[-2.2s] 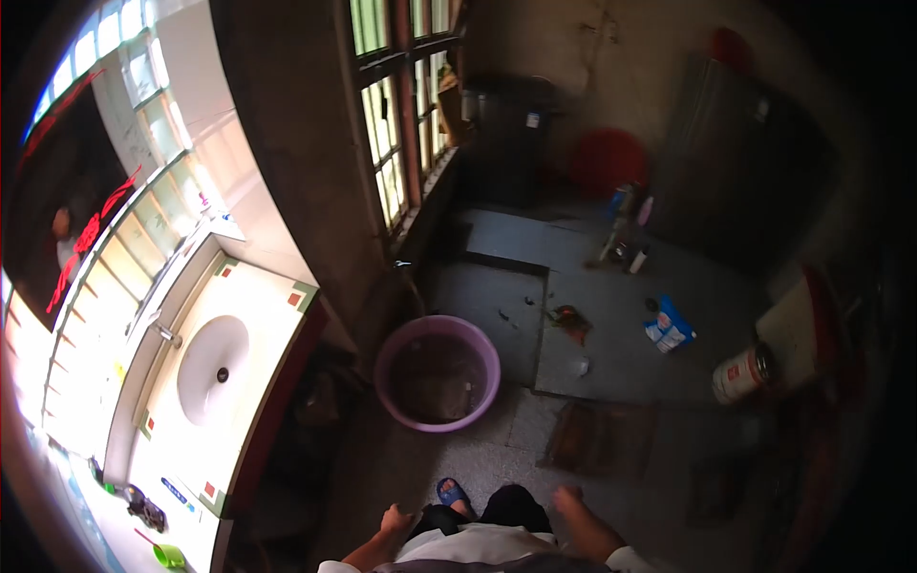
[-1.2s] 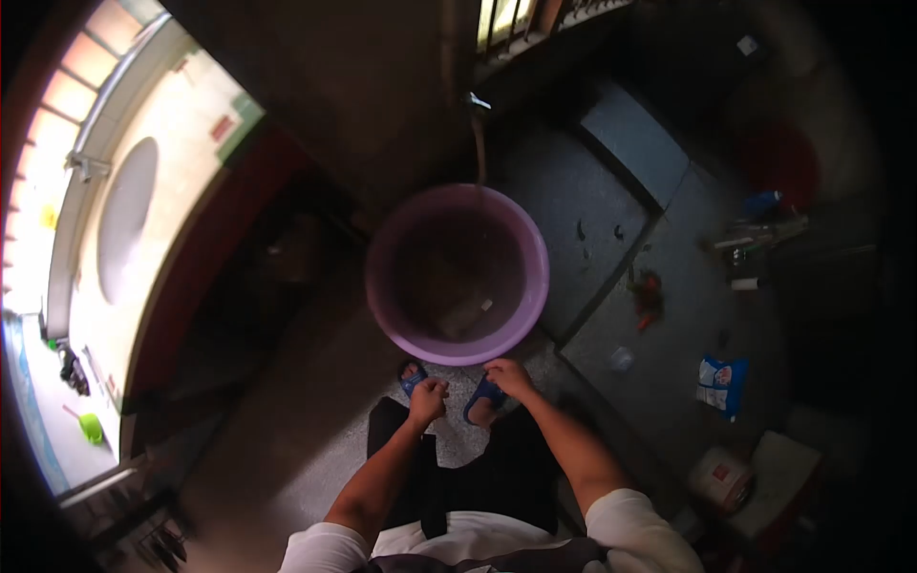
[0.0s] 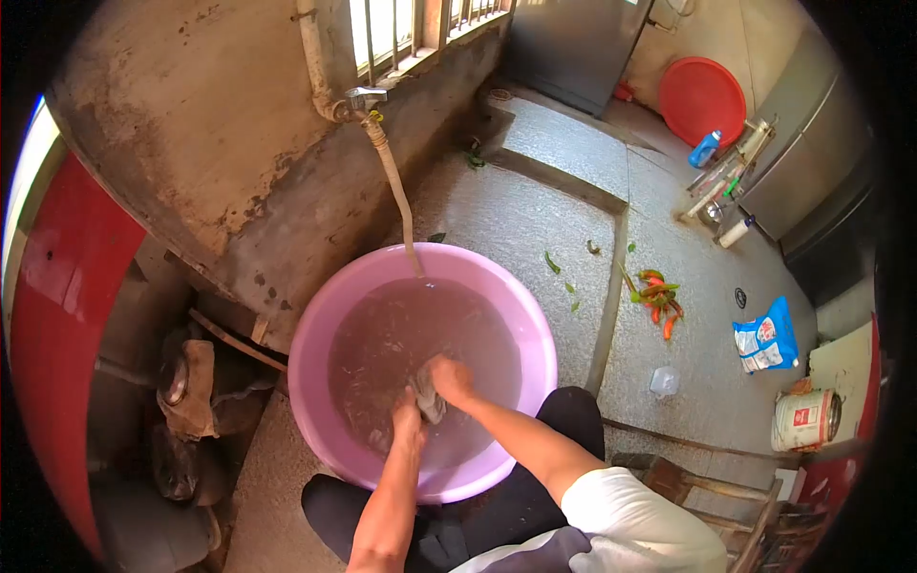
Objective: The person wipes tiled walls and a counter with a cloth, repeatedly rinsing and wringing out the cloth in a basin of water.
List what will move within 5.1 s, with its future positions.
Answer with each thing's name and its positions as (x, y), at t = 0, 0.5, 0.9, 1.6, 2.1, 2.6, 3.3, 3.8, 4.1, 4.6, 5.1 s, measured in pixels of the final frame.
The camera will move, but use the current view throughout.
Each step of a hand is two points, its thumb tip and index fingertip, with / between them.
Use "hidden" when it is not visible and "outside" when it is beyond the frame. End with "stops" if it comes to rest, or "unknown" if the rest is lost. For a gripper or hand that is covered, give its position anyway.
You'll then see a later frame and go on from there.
grey cleaning cloth: (427, 393) (407, 419) (426, 377) (426, 403) (403, 408) (441, 393) (427, 406) (422, 402) (413, 401) (430, 401) (433, 404)
left hand: (406, 389)/(412, 387) (379, 392)/(406, 385) (403, 388)/(408, 382) (393, 380)/(407, 377) (385, 384)/(406, 385) (390, 384)/(410, 383) (408, 386)/(427, 383) (388, 389)/(404, 385) (392, 384)/(418, 386) (385, 397)/(379, 394) (409, 384)/(403, 371)
right hand: (437, 365)/(437, 368) (395, 431)/(406, 433) (448, 361)/(454, 360) (428, 372)/(431, 366) (400, 415)/(402, 406) (462, 358)/(460, 359) (425, 379)/(430, 379) (413, 404)/(418, 402) (397, 420)/(406, 425) (454, 399)/(455, 392) (420, 368)/(418, 374)

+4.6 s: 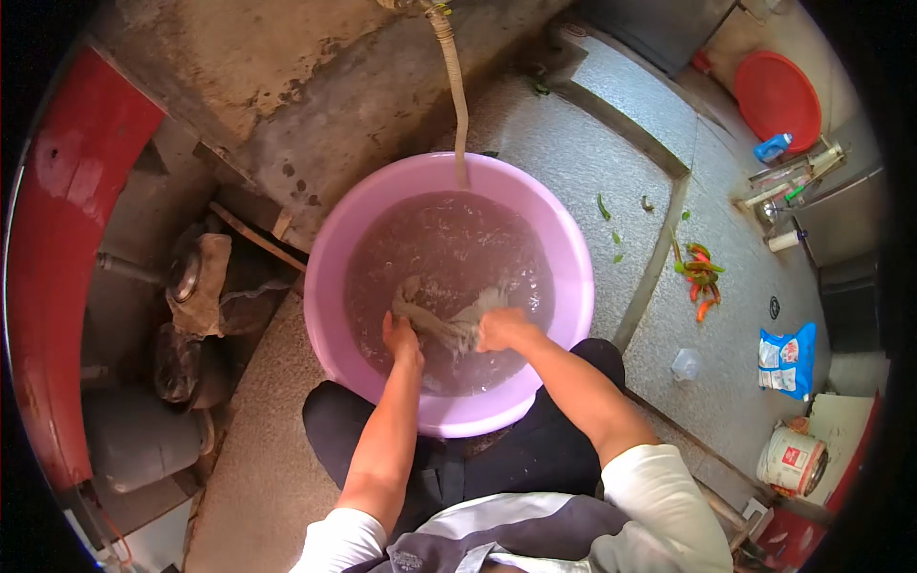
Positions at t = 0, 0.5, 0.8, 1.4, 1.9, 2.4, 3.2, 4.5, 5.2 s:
grey cleaning cloth: (453, 324) (456, 327) (460, 289) (444, 313) (468, 297) (450, 324) (438, 332) (443, 307) (365, 268)
left hand: (405, 312)/(399, 308) (434, 300)/(430, 286) (435, 292)/(436, 291) (482, 352)/(494, 345) (476, 335)/(479, 331) (424, 311)/(450, 317) (426, 301)/(444, 312) (412, 278)/(432, 271) (334, 243)/(355, 246)
right hand: (479, 326)/(481, 319) (449, 285)/(446, 292) (489, 252)/(481, 257) (470, 317)/(476, 310) (486, 268)/(474, 274) (420, 349)/(431, 354) (423, 345)/(433, 352) (442, 290)/(440, 284) (389, 256)/(386, 224)

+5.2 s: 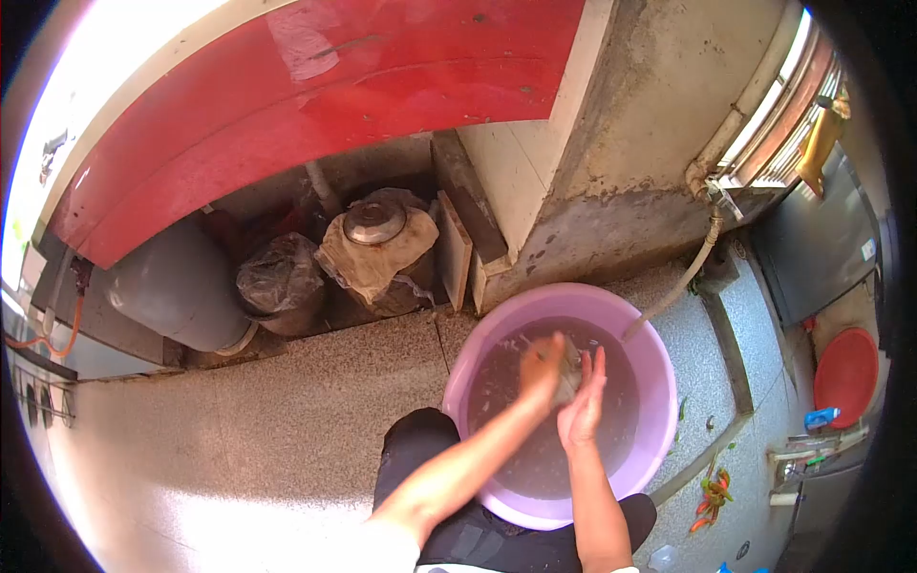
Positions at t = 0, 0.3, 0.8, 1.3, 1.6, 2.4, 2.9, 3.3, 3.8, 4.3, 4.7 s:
grey cleaning cloth: (562, 368) (587, 414) (595, 444) (591, 436) (367, 318) (101, 174) (96, 168) (47, 226) (321, 21) (283, 21) (344, 13)
left hand: (557, 337)/(561, 347) (599, 416)/(585, 404) (613, 435)/(613, 442) (590, 453)/(579, 432) (380, 343)/(358, 310) (115, 170)/(76, 183) (100, 174)/(72, 172) (57, 209)/(45, 227) (359, 25)/outside (317, 48)/(301, 19) (346, 56)/(348, 22)
right hand: (605, 379)/(599, 351) (607, 405)/(602, 396) (606, 414)/(597, 405) (596, 416)/(595, 408) (618, 404)/(607, 398) (591, 415)/(588, 412) (584, 413)/(580, 410) (586, 410)/(583, 406) (575, 411)/(571, 406) (579, 407)/(573, 401) (585, 407)/(580, 401)

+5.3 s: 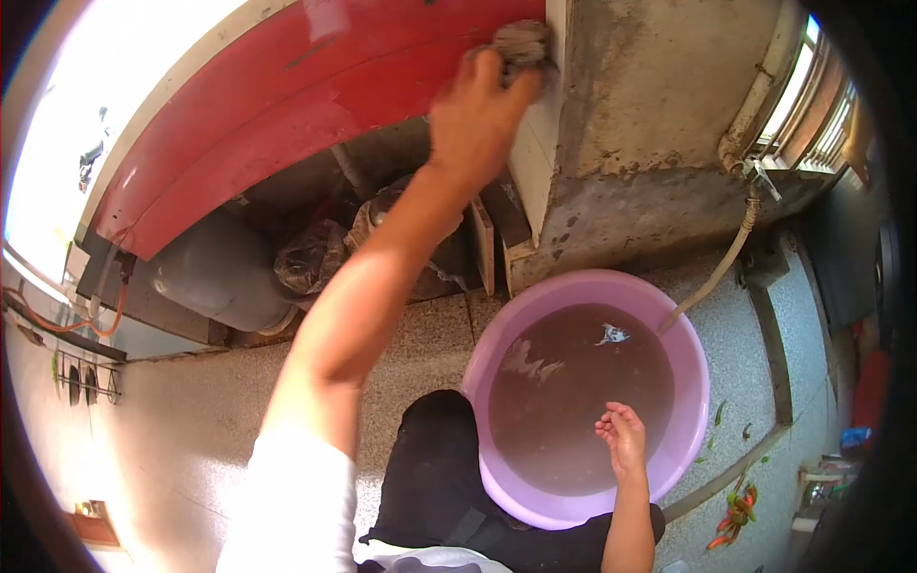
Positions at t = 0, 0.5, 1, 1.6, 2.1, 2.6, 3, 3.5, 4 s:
grey cleaning cloth: (521, 49) (315, 115) (298, 138) (501, 86) (347, 61) outside (526, 43) (551, 26) outside
left hand: (499, 95)/(516, 73) (354, 132)/(336, 109) (309, 171)/(300, 145) (501, 139)/(505, 110) (406, 86)/(380, 56) (514, 33)/(532, 4) (527, 86)/(539, 55) (563, 58)/(548, 35) outside

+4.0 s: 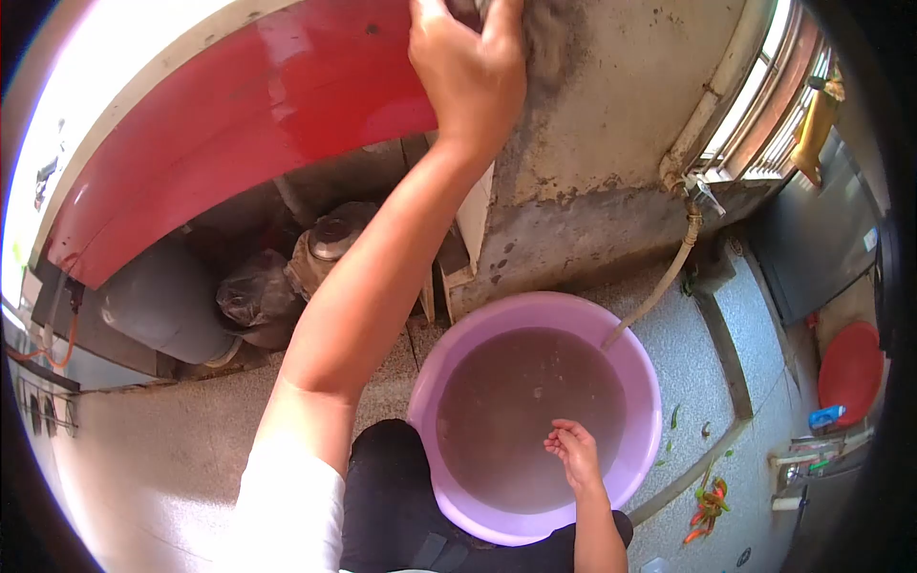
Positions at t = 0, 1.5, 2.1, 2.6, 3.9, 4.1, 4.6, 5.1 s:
grey cleaning cloth: (471, 10) (469, 154) (464, 161) hidden (448, 160) (466, 225) (458, 146) (456, 158)
left hand: (512, 4)/outside (467, 175)/(453, 158) (458, 177)/(444, 164) (463, 127)/(453, 115) (448, 169)/(436, 164) (458, 219)/(450, 217) (449, 127)/(441, 115) (451, 154)/(438, 142)

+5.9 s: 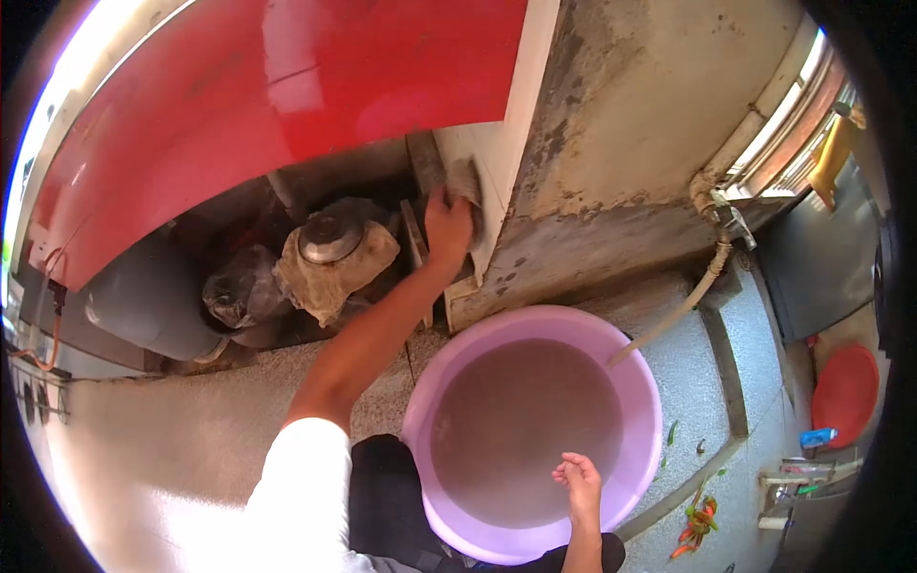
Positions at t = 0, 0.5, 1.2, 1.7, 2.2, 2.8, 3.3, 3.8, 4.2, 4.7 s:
grey cleaning cloth: (464, 189) (462, 199) (459, 211) (531, 395) (544, 440) (524, 443) (512, 439) (509, 445) (533, 461) (515, 448)
left hand: (459, 190)/(452, 180) (470, 115)/(455, 94) (455, 206)/(458, 219) (519, 376)/(547, 373) (537, 427)/(550, 427) (511, 440)/(506, 436) (521, 442)/(527, 438) (508, 431)/(518, 442) (529, 434)/(534, 437) (509, 418)/(530, 432)
right hand: (569, 464)/(565, 456) (571, 467)/(567, 459) (570, 463)/(565, 456) (577, 463)/(571, 454) (578, 446)/(577, 435) (539, 462)/(542, 453) (521, 450)/(524, 443) (511, 453)/(510, 452) (554, 439)/(555, 440) (513, 458)/(514, 466)

